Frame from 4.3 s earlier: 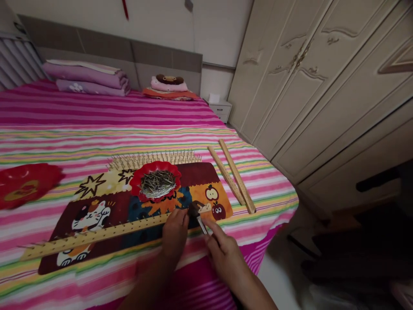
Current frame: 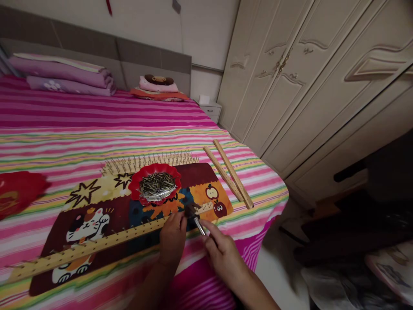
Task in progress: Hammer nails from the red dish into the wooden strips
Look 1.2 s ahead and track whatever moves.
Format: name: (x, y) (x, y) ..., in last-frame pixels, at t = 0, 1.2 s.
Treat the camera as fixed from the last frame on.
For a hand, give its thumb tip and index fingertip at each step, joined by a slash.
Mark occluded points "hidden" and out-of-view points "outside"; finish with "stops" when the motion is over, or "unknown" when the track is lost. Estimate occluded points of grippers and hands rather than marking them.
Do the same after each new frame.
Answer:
small hammer with metal shaft: (198, 224) (216, 252)
left hand: (184, 215)/(187, 215) (155, 194)/(155, 198)
right hand: (205, 236)/(198, 221) (221, 264)/(215, 249)

